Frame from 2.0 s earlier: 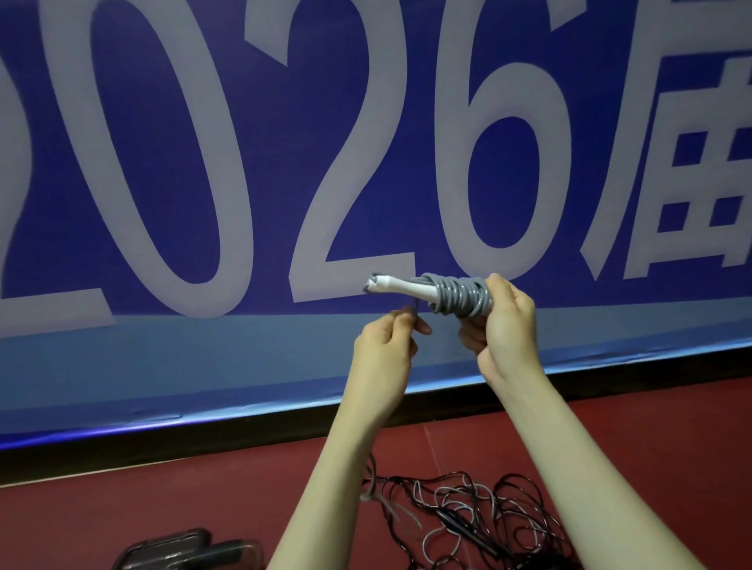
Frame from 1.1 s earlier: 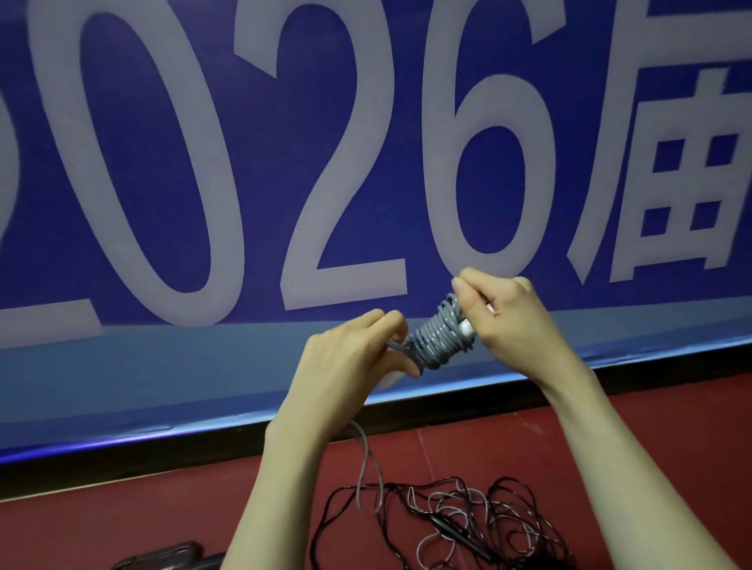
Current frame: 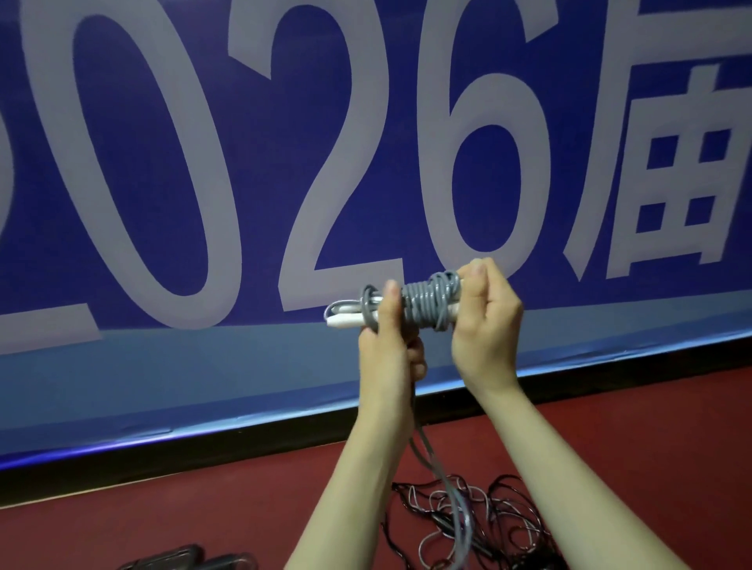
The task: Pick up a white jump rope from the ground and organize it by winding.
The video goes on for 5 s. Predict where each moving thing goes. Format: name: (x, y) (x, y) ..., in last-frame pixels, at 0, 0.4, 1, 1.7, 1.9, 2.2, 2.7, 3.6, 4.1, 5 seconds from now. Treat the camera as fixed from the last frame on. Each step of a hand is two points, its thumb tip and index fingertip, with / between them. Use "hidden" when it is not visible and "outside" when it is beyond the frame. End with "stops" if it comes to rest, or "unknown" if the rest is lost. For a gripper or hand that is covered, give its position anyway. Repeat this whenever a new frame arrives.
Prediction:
white-handled jump rope with gray cord: (417, 306) (406, 313) (402, 324) (388, 319) (403, 320) (436, 313) (449, 331) (440, 344) (438, 309) (437, 310)
left hand: (391, 280)/(406, 316) (347, 281)/(391, 319) (376, 296)/(387, 337) (367, 277)/(363, 333) (378, 284)/(381, 342) (428, 343)/(421, 369) (422, 353)/(405, 357) (405, 312)/(400, 331) (400, 320)/(417, 318) (420, 315)/(413, 326)
right hand: (479, 263)/(459, 295) (459, 273)/(451, 307) (449, 291)/(444, 318) (425, 299)/(431, 322) (448, 278)/(443, 319) (492, 276)/(489, 319) (490, 280)/(503, 322) (462, 281)/(458, 330) (478, 288)/(462, 302) (504, 277)/(496, 320)

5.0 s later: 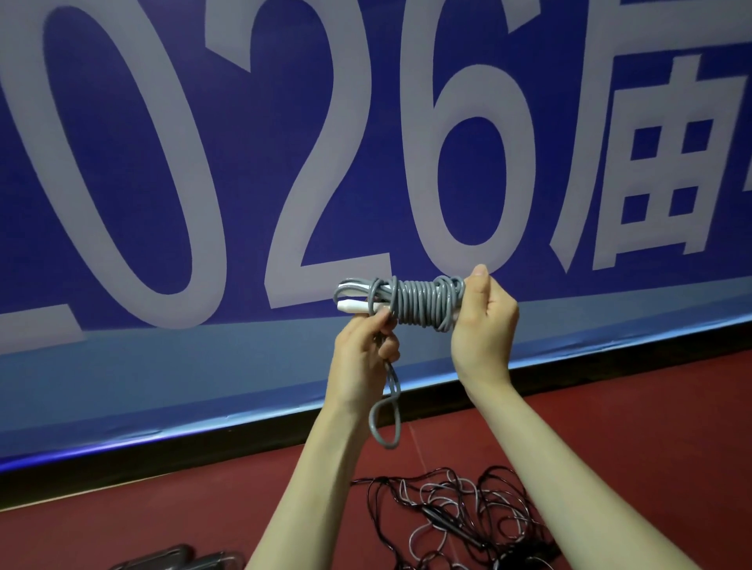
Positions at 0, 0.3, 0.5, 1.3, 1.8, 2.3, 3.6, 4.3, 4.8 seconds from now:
white-handled jump rope with gray cord: (414, 302) (410, 307) (419, 304) (407, 311) (397, 305) (403, 307) (413, 361) (413, 333) (425, 300)
left hand: (397, 307)/(390, 319) (386, 310)/(399, 353) (401, 313)/(376, 365) (381, 301)/(354, 344) (370, 296)/(355, 268) (373, 300)/(377, 313) (382, 360)/(367, 363) (355, 308)/(379, 357) (386, 325)/(405, 339)
right hand: (481, 268)/(472, 311) (472, 267)/(464, 310) (484, 261)/(477, 305) (470, 264)/(462, 308) (458, 260)/(447, 300) (459, 268)/(440, 307) (430, 296)/(457, 331) (442, 266)/(431, 313) (483, 268)/(471, 292)

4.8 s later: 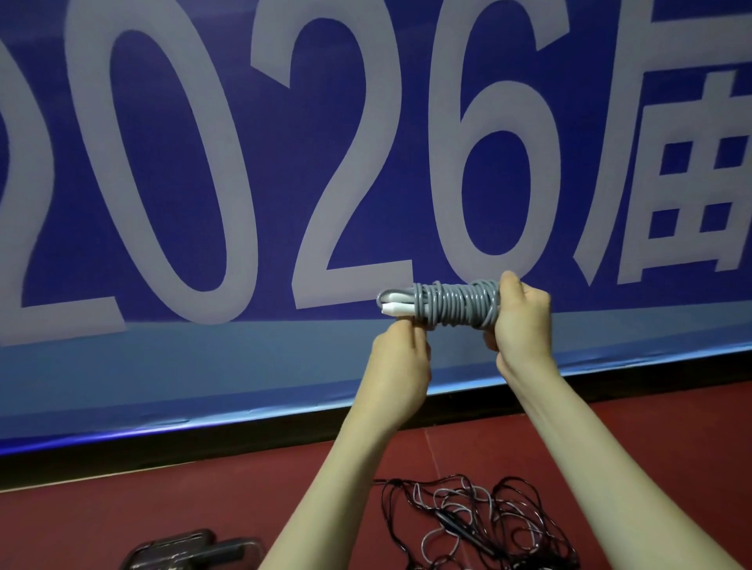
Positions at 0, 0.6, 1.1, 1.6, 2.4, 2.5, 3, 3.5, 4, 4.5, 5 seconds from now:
white-handled jump rope with gray cord: (449, 304) (449, 306) (368, 326) (401, 332) (418, 315) (416, 312) (415, 299) (398, 321) (399, 326) (406, 323) (412, 317)
left hand: (412, 325)/(429, 340) (405, 305)/(427, 328) (339, 299)/(342, 325) (378, 313)/(381, 347) (365, 292)/(372, 289) (367, 290)/(371, 281) (360, 280)/(373, 280) (351, 297)/(356, 294) (343, 312)/(350, 304) (354, 302)/(362, 287) (364, 300)/(369, 291)
right hand: (506, 276)/(493, 299) (524, 271)/(503, 303) (399, 347)/(402, 307) (407, 362)/(378, 300) (422, 344)/(393, 282) (421, 340)/(394, 276) (433, 326)/(405, 259) (416, 348)/(384, 281) (411, 344)/(383, 285) (417, 352)/(386, 296) (422, 346)/(391, 286)

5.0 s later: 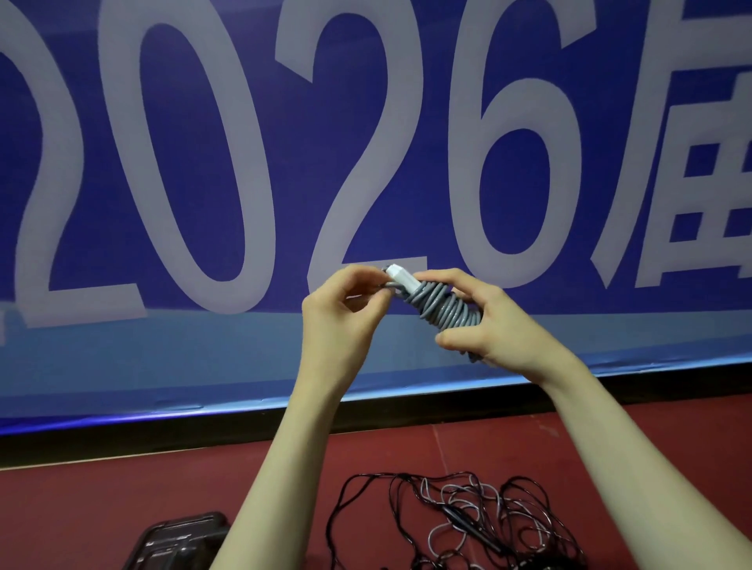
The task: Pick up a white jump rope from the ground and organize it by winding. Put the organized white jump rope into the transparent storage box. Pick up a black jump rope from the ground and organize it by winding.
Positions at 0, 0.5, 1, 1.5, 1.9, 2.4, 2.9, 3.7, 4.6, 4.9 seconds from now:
white-handled jump rope with gray cord: (439, 306) (444, 335) (411, 348) (310, 428) (232, 535) outside outside outside stops
left hand: (387, 290)/(393, 282) (369, 289)/(371, 296) (339, 345)/(357, 318) (257, 458)/(279, 410) (201, 557)/(209, 517) outside outside (278, 568)/(276, 568) outside outside
right hand: (442, 337)/(414, 277) (451, 368)/(420, 310) (420, 376)/(411, 343) (314, 435)/(314, 431) (231, 528)/(236, 529) outside/(255, 555) outside/(259, 563) (366, 541)/(354, 538) outside outside

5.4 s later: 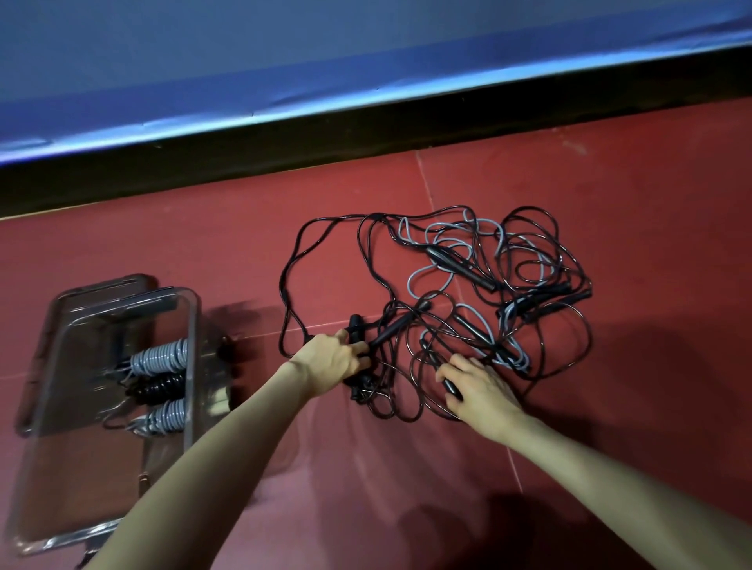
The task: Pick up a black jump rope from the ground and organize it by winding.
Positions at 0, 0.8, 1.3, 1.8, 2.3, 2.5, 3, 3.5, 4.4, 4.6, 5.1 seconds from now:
black jump rope: (364, 362) (371, 344) (358, 391) (362, 396) (373, 400) (371, 391) (295, 190) outside (408, 23) (367, 85) outside
left hand: (348, 355)/(369, 352) (368, 350)/(349, 330) (308, 390)/(316, 371) (337, 397)/(335, 347) (354, 403)/(344, 376) (350, 399)/(339, 382) (265, 201)/(260, 226) outside (398, 254)/(398, 281) (323, 249)/(320, 276) unknown
right hand: (444, 390)/(436, 377) (445, 364)/(428, 338) (425, 370)/(408, 363) (379, 418)/(380, 394) (395, 409)/(402, 404) (400, 392)/(397, 376) (431, 174)/(435, 172) (649, 42)/(659, 46) unknown

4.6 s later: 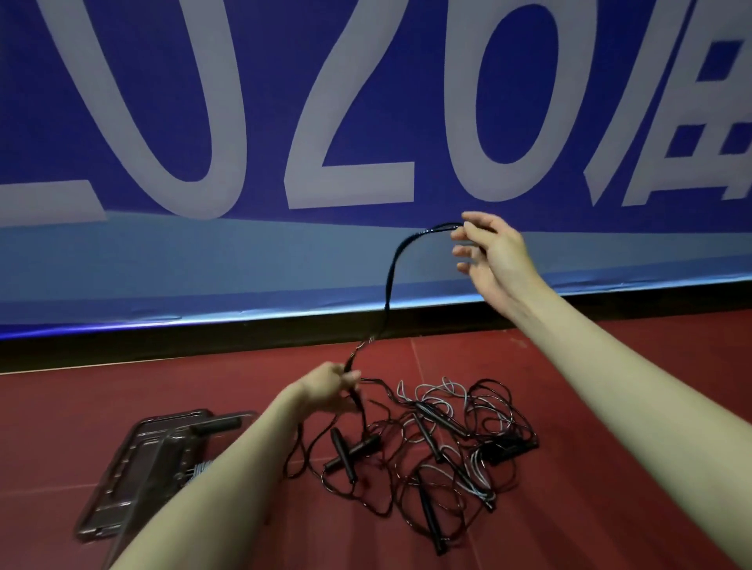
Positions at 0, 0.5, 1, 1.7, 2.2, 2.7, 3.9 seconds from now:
black jump rope: (385, 317) (406, 275) (397, 266) (401, 249) (384, 277) (411, 281) (422, 307)
left hand: (360, 375)/(358, 387) (321, 205)/(335, 211) (282, 278)/(301, 303) (354, 209)/(357, 236) (302, 333)/(303, 329) (390, 277)/(394, 295) (414, 304)/(408, 325)
right hand: (464, 224)/(463, 216) (397, 368)/(374, 340) (433, 271)/(428, 284) (416, 354)/(421, 360) (436, 281)/(450, 295) (419, 297)/(433, 306) (429, 312)/(449, 322)

